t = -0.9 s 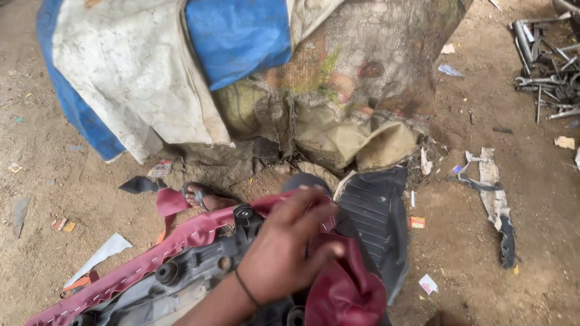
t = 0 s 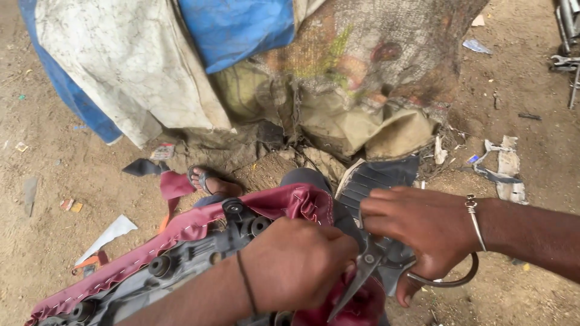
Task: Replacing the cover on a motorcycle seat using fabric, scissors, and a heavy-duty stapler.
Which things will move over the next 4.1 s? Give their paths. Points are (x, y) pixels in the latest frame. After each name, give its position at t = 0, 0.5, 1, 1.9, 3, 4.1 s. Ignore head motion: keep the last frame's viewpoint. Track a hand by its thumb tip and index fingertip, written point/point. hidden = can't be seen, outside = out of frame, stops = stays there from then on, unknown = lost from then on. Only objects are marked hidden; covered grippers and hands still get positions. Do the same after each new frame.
metal scissors: (369, 260) (381, 272) (366, 279) (344, 280) (379, 265) (389, 272)
maroon fabric scrap: hidden hidden (354, 264) (324, 149) hidden hidden
left hand: (336, 274)/(336, 261) (345, 268)/(352, 266) (355, 261)/(361, 251) (349, 104)/(346, 101) (365, 279)/(360, 262) (350, 285)/(352, 272)
right hand: (409, 309)/(374, 232) (405, 297)/(411, 248) (415, 321)/(372, 247) (374, 307)/(382, 256) (420, 317)/(380, 241) (398, 300)/(400, 269)

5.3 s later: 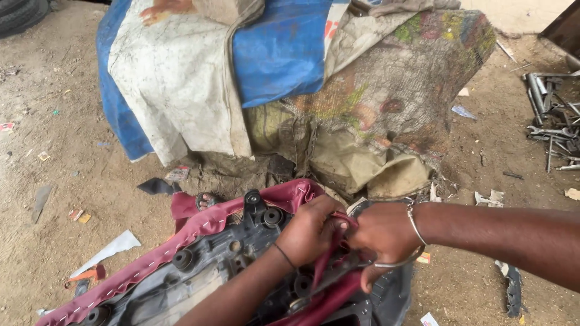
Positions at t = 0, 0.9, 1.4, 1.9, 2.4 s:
metal scissors: (346, 266) (372, 253) (391, 265) (386, 251) (355, 250)
motorcycle seat with maroon cover: (231, 272) (221, 293) (221, 284) (217, 289) (220, 272)
maroon and orange fabric strip: (333, 237) (265, 189) (30, 268) stops
left hand: (343, 226)/(345, 219) (251, 157)/(251, 157) (262, 276)/(263, 265) (320, 297)/(313, 286) (308, 284)/(301, 277)
right hand: (371, 293)/(378, 252) (389, 289)/(389, 244) (372, 273)/(376, 255) (393, 284)/(390, 237) (375, 272)/(364, 228)

